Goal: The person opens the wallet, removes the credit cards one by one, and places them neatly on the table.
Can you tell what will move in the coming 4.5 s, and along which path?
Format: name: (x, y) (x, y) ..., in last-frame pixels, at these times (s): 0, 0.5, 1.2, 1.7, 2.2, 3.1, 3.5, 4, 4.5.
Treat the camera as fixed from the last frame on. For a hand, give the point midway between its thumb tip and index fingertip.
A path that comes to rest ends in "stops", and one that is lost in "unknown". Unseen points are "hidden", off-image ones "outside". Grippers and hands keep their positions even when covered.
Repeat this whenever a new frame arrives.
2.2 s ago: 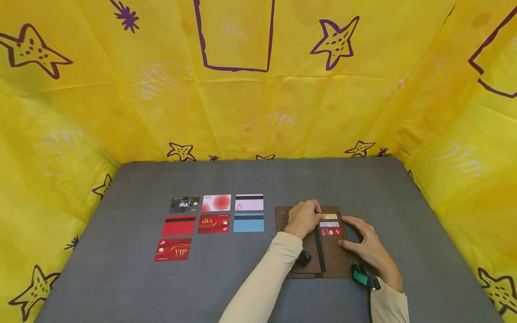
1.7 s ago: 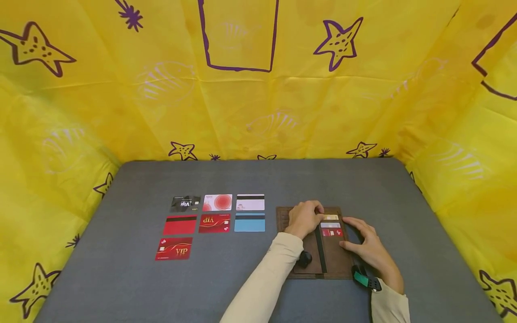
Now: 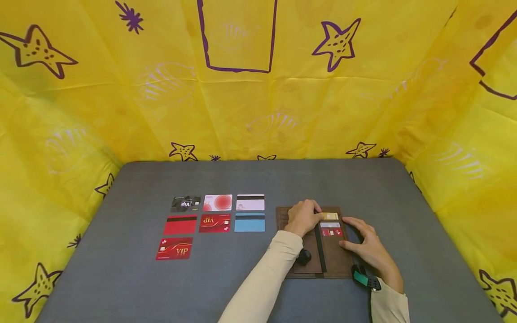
left hand: (321, 216) (321, 211) (320, 215) (321, 212) (321, 214) (317, 208) stops

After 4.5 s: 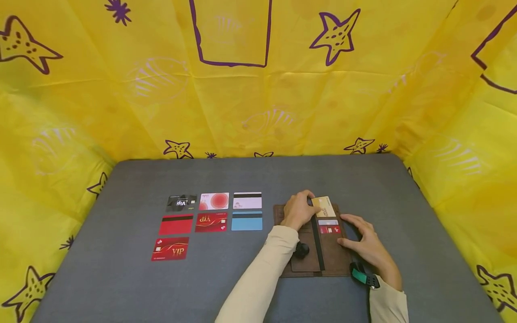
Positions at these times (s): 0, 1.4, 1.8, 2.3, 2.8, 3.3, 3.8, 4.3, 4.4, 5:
gold card: (322, 207) (314, 201) (302, 203) (287, 212) (279, 217) (268, 226) (250, 237) (226, 241) (221, 243) (208, 245)
left hand: (316, 203) (303, 199) (292, 202) (276, 212) (268, 222) (255, 230) (237, 240) (211, 244) (206, 245) (193, 249)

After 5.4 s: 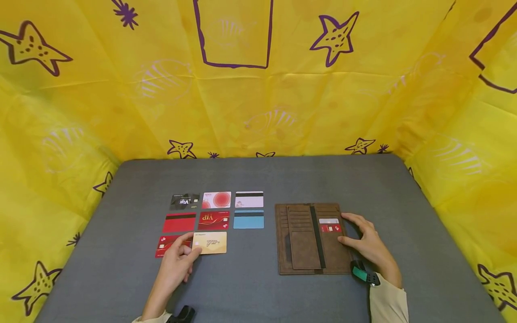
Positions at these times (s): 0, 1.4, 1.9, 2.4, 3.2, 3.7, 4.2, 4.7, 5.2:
left hand: (194, 242) (200, 245) (225, 243) (249, 242) (278, 232) (295, 230) (309, 227) (319, 226) (321, 223)

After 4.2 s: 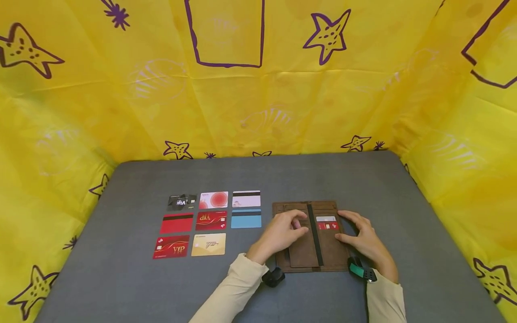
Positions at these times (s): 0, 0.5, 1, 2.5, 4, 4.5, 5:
left hand: (306, 225) (316, 224) (318, 221) (318, 220) (317, 215) stops

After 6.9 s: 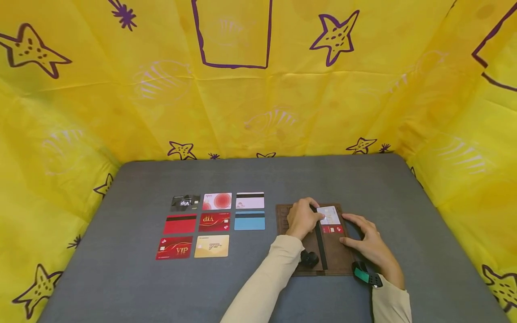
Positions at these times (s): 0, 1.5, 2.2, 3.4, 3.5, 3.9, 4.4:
silver VIP card: (328, 215) (313, 211) (298, 220) (263, 239) (261, 241) (256, 245) (249, 243)
left hand: (321, 213) (301, 211) (285, 225) (248, 245) (246, 246) (240, 249) (234, 249)

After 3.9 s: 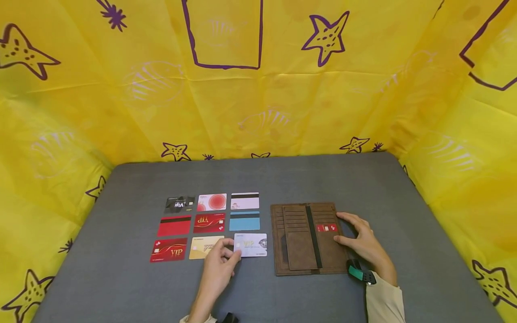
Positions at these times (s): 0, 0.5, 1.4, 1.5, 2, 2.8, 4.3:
left hand: (235, 249) (229, 250) (228, 248) (229, 248) (229, 248) (240, 249) (286, 232)

